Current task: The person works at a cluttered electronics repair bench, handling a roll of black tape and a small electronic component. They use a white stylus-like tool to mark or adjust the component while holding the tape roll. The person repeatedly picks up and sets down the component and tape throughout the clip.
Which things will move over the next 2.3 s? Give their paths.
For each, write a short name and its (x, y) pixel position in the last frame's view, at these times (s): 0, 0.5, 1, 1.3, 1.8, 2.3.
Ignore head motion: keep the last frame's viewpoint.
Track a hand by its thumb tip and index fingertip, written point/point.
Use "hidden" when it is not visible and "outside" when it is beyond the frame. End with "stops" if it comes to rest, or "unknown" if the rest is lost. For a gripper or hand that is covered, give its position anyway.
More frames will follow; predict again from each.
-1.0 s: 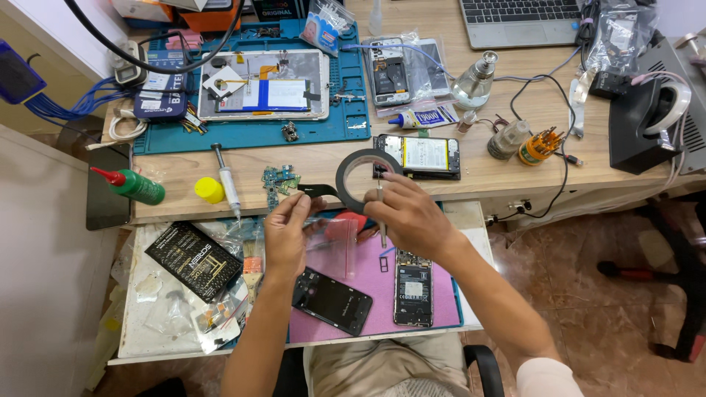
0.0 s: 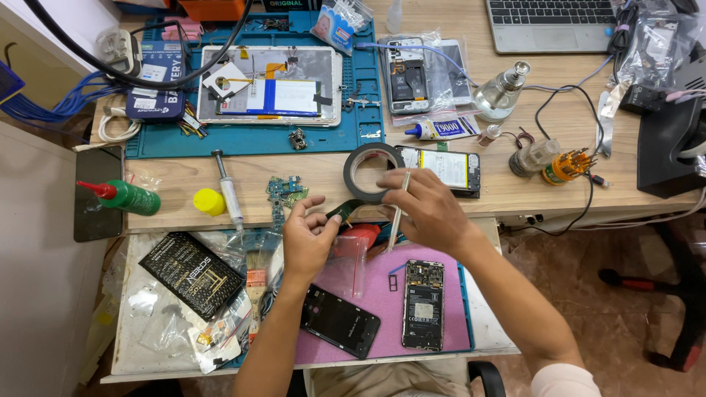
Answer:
white stylus-like tool: (399, 210) (410, 233) (406, 232) (406, 234) (395, 249) (390, 246)
small electronic component: (345, 223) (351, 226) (356, 229) (357, 228) (359, 229) hidden
left hand: (335, 219)/(322, 199) (351, 227)/(353, 218) (350, 225)/(351, 217) (350, 226)/(350, 218) (345, 223)/(349, 221) (358, 226)/(363, 222)
right hand: (379, 210)/(384, 204) (380, 225)/(375, 214) (373, 225)/(375, 221) (381, 219)/(374, 214) (374, 230)/(366, 224) (363, 237)/(368, 221)

